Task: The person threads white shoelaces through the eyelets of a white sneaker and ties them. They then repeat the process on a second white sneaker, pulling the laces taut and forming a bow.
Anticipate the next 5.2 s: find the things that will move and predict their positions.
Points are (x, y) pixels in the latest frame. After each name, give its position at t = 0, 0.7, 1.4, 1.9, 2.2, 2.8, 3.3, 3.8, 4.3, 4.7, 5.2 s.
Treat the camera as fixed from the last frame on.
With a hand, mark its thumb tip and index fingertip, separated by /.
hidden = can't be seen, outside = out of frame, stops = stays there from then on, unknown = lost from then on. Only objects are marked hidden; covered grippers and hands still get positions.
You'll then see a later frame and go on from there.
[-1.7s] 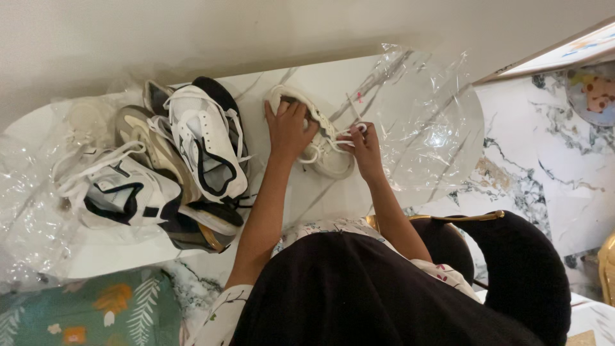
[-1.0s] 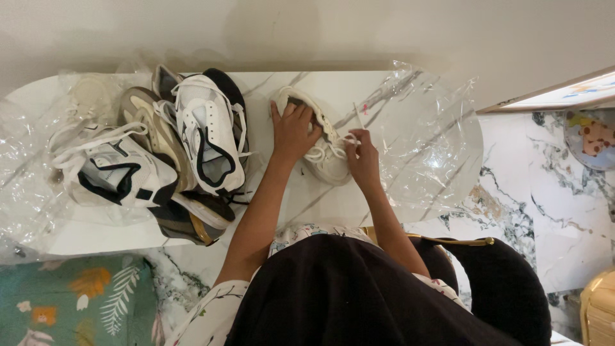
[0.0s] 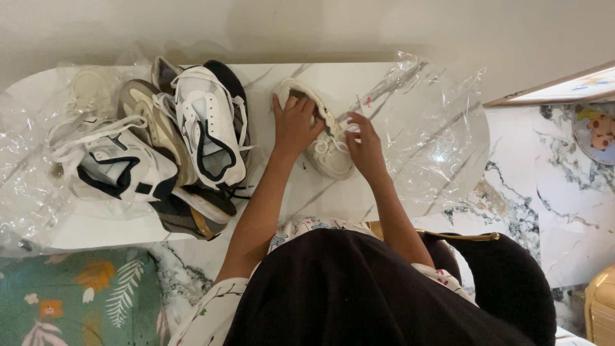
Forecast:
white shoelace: (343, 136) (341, 136) (348, 139) (349, 138) (348, 138) (361, 132) (353, 135) (362, 121) (364, 119) (365, 129) (359, 128)
left hand: (320, 119)/(313, 110) (319, 116)/(312, 111) (322, 121)/(315, 110) (323, 120)/(316, 111) (325, 121)/(317, 110) (324, 118)/(317, 111) (327, 116)/(320, 110) (337, 120)/(305, 110) (339, 120)/(309, 103) (334, 130)/(315, 103) (334, 127)/(316, 102)
right hand: (349, 135)/(352, 117) (344, 133)/(345, 129) (361, 127)/(360, 126) (361, 125)/(359, 126) (352, 129)/(352, 125) (382, 121)/(378, 118) (353, 129)/(353, 126) (397, 117)/(415, 104) (339, 142)/(339, 135) (329, 154)/(334, 147) (326, 153)/(330, 144)

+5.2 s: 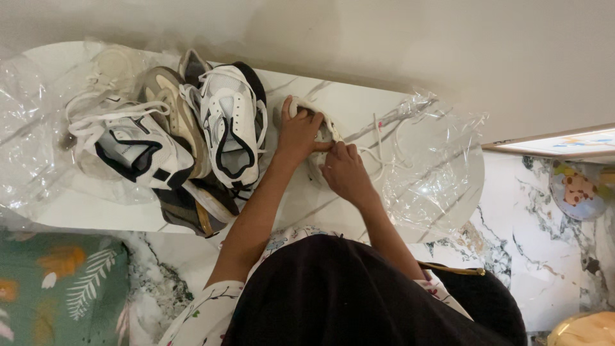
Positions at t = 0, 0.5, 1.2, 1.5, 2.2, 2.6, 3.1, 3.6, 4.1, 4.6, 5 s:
right hand: (323, 170)/(328, 162) (327, 169)/(337, 172) (322, 165)/(330, 167) (327, 172)/(337, 177) (321, 162)/(333, 167) (325, 170)/(335, 174) (323, 173)/(332, 177) (322, 172)/(336, 179) (319, 169)/(330, 178) (316, 164)/(331, 174) (316, 166)/(325, 172)

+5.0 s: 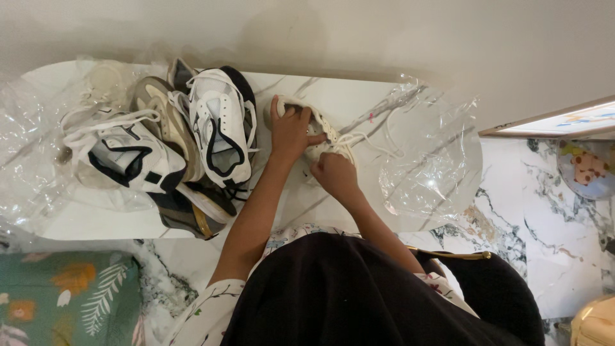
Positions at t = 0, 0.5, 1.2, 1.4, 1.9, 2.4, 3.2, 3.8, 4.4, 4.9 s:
white shoelace: (346, 140) (344, 136) (342, 144) (343, 141) (342, 142) (343, 141) (342, 143) (340, 148) (330, 166) (328, 163)
right hand: (314, 164)/(323, 169) (319, 158)/(326, 164) (324, 170)/(334, 177) (320, 157)/(333, 165) (322, 160)/(332, 170) (320, 161)/(331, 171) (319, 167)/(328, 178) (315, 178)/(325, 184) (337, 154)/(335, 150) (337, 153)/(338, 146)

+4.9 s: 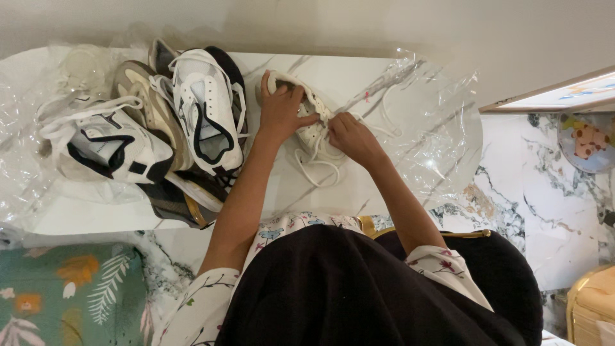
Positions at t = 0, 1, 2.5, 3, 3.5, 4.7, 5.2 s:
white shoelace: (323, 144) (326, 134) (325, 134) (327, 133) (332, 129) stops
right hand: (332, 133)/(333, 127) (339, 132)/(340, 117) (340, 127)/(339, 112) (341, 130)/(337, 114) (350, 123)/(347, 113) (343, 131)/(344, 119) (342, 132)/(345, 120)

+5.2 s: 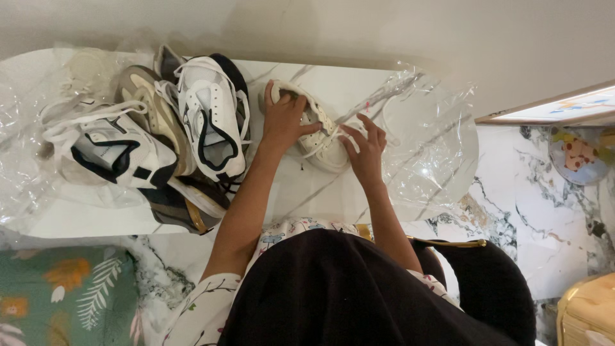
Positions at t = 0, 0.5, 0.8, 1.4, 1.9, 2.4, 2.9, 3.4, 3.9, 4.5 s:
white shoelace: (335, 134) (336, 133) (342, 133) (344, 130) (353, 132) (351, 126) stops
right hand: (343, 140)/(347, 129) (344, 140)/(347, 128) (361, 132)/(363, 125) (351, 135)/(351, 125) (386, 129)/(396, 122) (326, 137)/(334, 139) (325, 145)/(331, 144) (309, 160)/(314, 157) (319, 156)/(323, 154) (324, 138)/(334, 141)

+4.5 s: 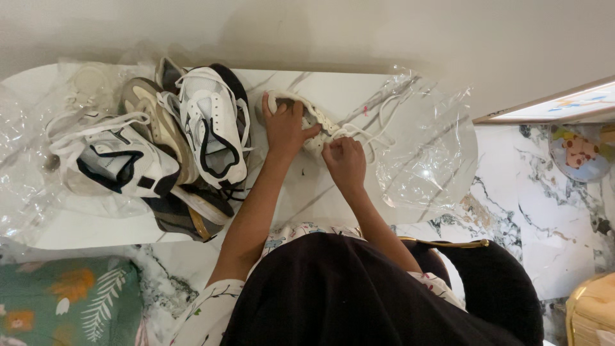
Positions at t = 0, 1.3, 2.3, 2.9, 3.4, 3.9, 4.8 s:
white shoelace: (348, 134) (343, 138) (331, 144) (333, 143) (331, 140) (317, 152) (322, 153)
right hand: (324, 144)/(334, 147) (318, 149)/(333, 157) (297, 191)/(311, 193) (312, 165)/(319, 168) (319, 145)/(327, 153) (314, 145)/(328, 161) (345, 132)/(349, 127)

